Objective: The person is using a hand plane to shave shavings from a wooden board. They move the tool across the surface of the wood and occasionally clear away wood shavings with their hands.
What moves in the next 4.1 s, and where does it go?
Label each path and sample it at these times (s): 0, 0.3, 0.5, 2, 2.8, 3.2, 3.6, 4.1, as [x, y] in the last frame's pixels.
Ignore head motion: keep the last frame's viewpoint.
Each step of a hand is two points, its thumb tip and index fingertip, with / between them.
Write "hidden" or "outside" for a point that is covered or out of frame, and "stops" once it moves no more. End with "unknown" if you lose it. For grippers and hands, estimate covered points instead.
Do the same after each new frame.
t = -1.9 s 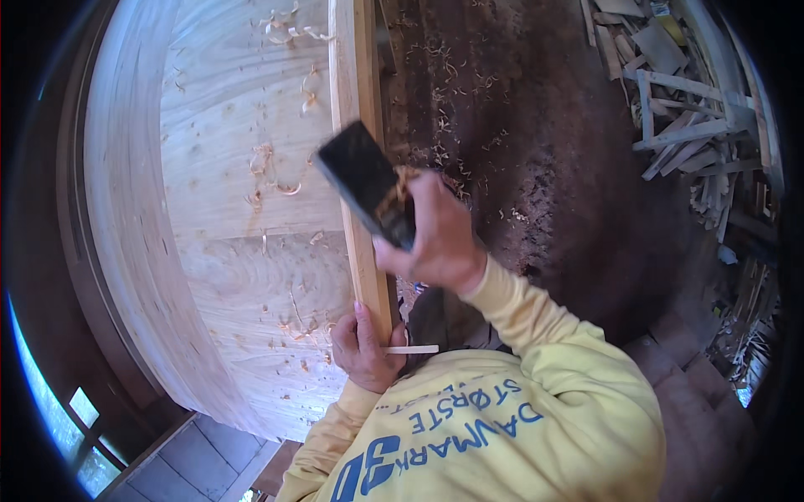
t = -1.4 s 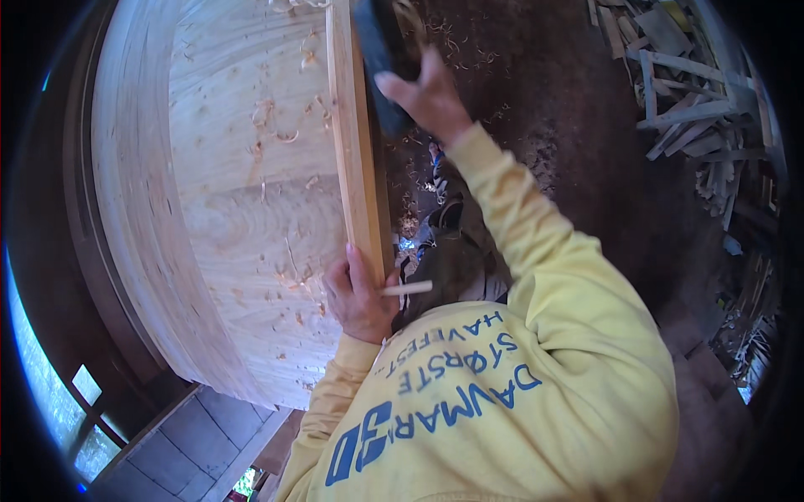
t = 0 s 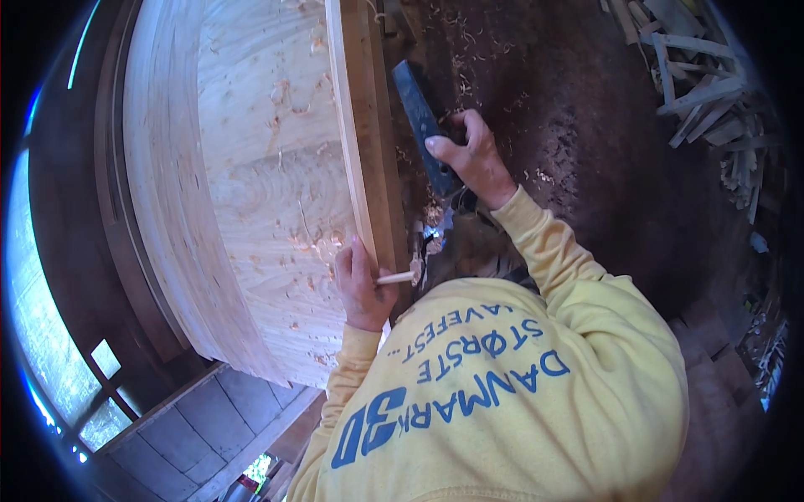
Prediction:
black hand plane: [427, 128] [423, 118] [401, 100] [373, 129] outside outside outside outside
pale wooden pencil: [396, 277] [408, 241] [406, 218] [409, 230] [411, 237] [397, 148] [408, 119] [402, 110]
left hand: [379, 265]/[357, 233] [387, 232]/[360, 200] [396, 205]/[359, 176] [394, 217]/[359, 188] [398, 221]/[364, 196] [387, 139]/[342, 115] [390, 113]/[354, 89] [385, 106]/[350, 81]
right hand: [427, 140]/[452, 119] [419, 134]/[449, 108] [399, 126]/[430, 95] [375, 154]/[399, 113] [361, 16]/outside outside outside [353, 1]/outside

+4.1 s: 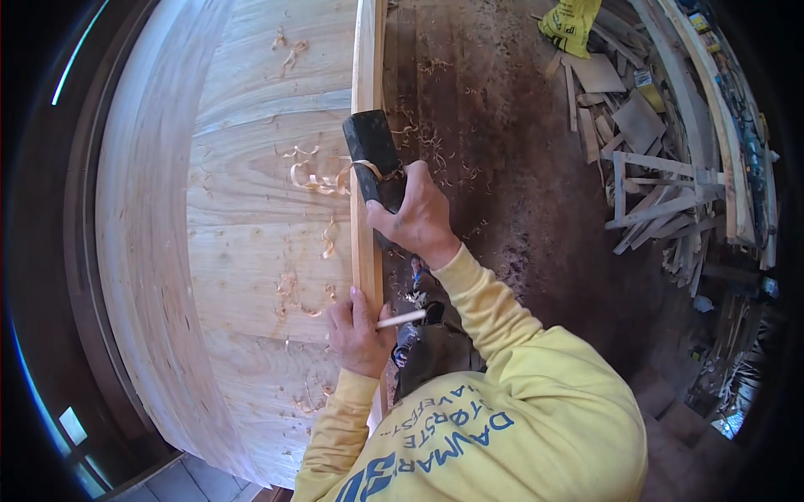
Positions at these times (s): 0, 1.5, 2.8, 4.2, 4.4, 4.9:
black hand plane: [379, 172] [381, 121] [390, 120] [399, 136] [405, 133] [398, 130]
pale wooden pencil: [401, 319] [402, 313] [411, 279] [413, 310] [415, 310] [412, 303]
left hand: [384, 306]/[357, 283] [390, 304]/[354, 275] [388, 276]/[362, 241] [398, 292]/[366, 266] [399, 292]/[370, 265] [396, 291]/[363, 259]
right hand: [369, 191]/[404, 166] [375, 133]/[406, 113] [383, 138]/[413, 122] [394, 152]/[415, 132] [400, 149]/[420, 132] [392, 146]/[417, 127]

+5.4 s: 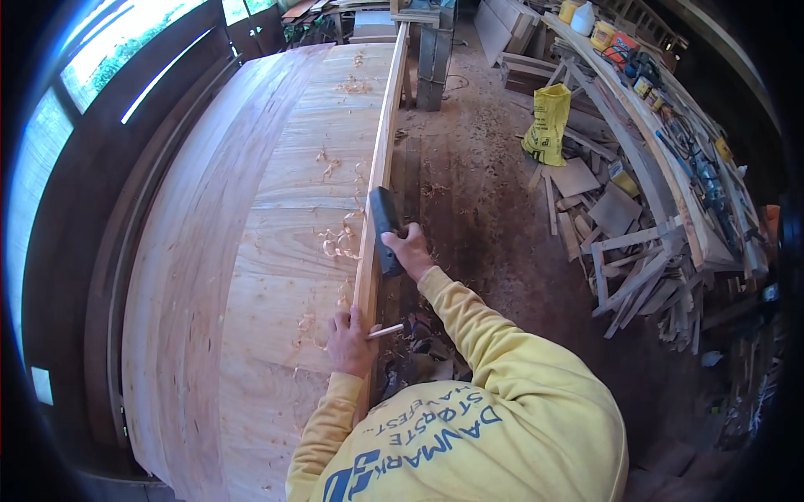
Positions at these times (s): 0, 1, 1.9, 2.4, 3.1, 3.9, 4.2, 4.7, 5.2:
black hand plane: [387, 230] [374, 286] [394, 188] [374, 241] [383, 202] [394, 186] [375, 220] [377, 175] [401, 172]
pale wooden pencil: [384, 331] [374, 345] [381, 358] stops
left hand: [377, 325]/[354, 302] [362, 331]/[353, 312] [362, 339]/[356, 316] stops
right hand: [383, 233]/[401, 229] [373, 302]/[394, 280] [387, 175]/[406, 180] [374, 251]/[396, 238] [375, 223]/[394, 209] [379, 162]/[393, 165] [372, 231]/[392, 217] [378, 177]/[393, 171] [388, 140]/[396, 151]

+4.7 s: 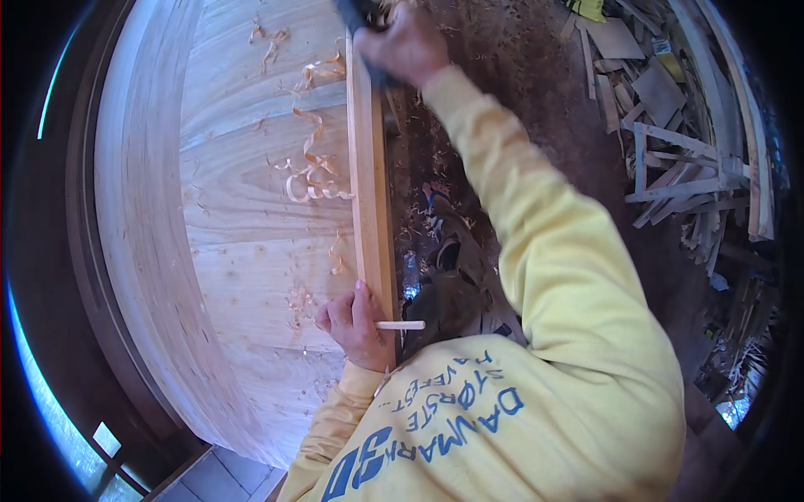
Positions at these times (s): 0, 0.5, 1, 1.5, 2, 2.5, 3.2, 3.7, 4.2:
black hand plane: [368, 28] [412, 18] [385, 113] [388, 260] [389, 119] [396, 49] [380, 40] [406, 14] [400, 34]
pale wooden pencil: [400, 325] [406, 327] [398, 330] [379, 333] [387, 311] [390, 322] [395, 327] [401, 328] [402, 331]
right hand: [370, 32]/[397, 18] outside [387, 144]/[417, 111] [392, 286]/[420, 250] [376, 161]/[409, 131] [380, 22]/[412, 17] [377, 58]/[408, 45] outside [385, 5]/outside

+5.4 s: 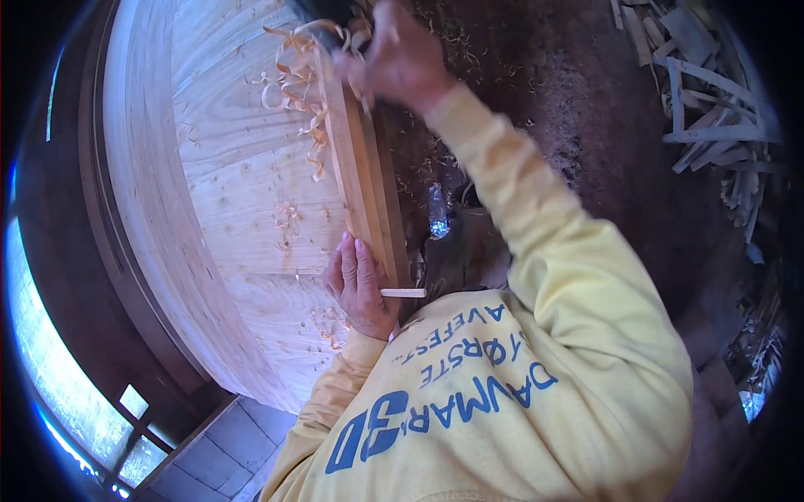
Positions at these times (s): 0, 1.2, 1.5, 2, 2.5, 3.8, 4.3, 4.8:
black hand plane: [337, 25] [475, 65] [526, 164] [508, 154] [472, 141] [377, 186] [350, 130] [328, 31]
pale wooden pencil: [402, 292] [388, 273] [385, 259] [367, 246] [406, 201] [415, 264] [408, 266] [408, 273]
left hand: [376, 262]/[361, 236] [368, 264]/[343, 234] [364, 255]/[342, 231] [352, 247]/[339, 225] [371, 208]/[351, 186] [380, 252]/[362, 218] stops
right hand: [342, 48]/[377, 20] [477, 58]/[477, 59] [522, 146]/[519, 147] [506, 137]/[503, 137] [470, 138]/[482, 139] [380, 209]/[402, 162] [359, 151]/[390, 114] [339, 50]/[375, 22]

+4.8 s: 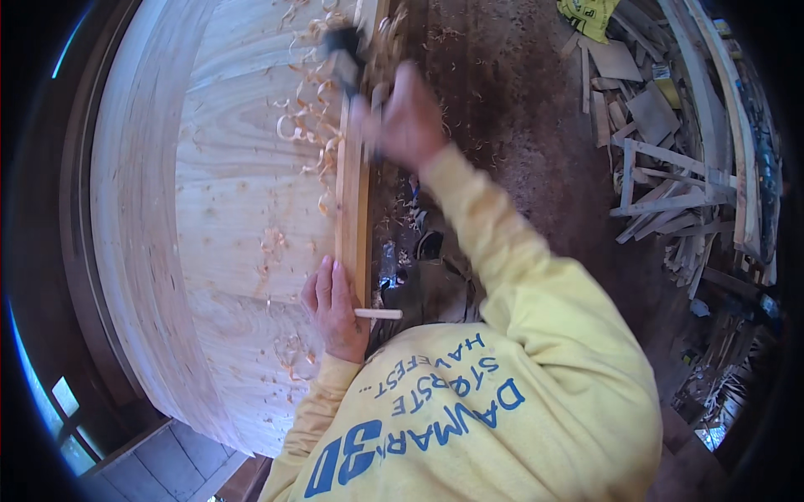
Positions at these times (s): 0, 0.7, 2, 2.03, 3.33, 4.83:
black hand plane: [356, 78] [362, 158] [498, 246] [497, 245] [485, 238] [477, 242]
pale wooden pencil: [377, 314] [379, 323] [356, 348] [358, 349] [347, 334] [341, 294]
left hand: [350, 288]/[341, 259] [350, 291]/[340, 264] [335, 342]/[315, 317] [335, 342]/[315, 319] [324, 342]/[306, 317] [332, 305]/[324, 274]
right hand: [360, 99]/[397, 82] [354, 169]/[391, 138] [495, 224]/[490, 227] [494, 221]/[488, 224] [477, 215]/[472, 222] [480, 226]/[471, 228]

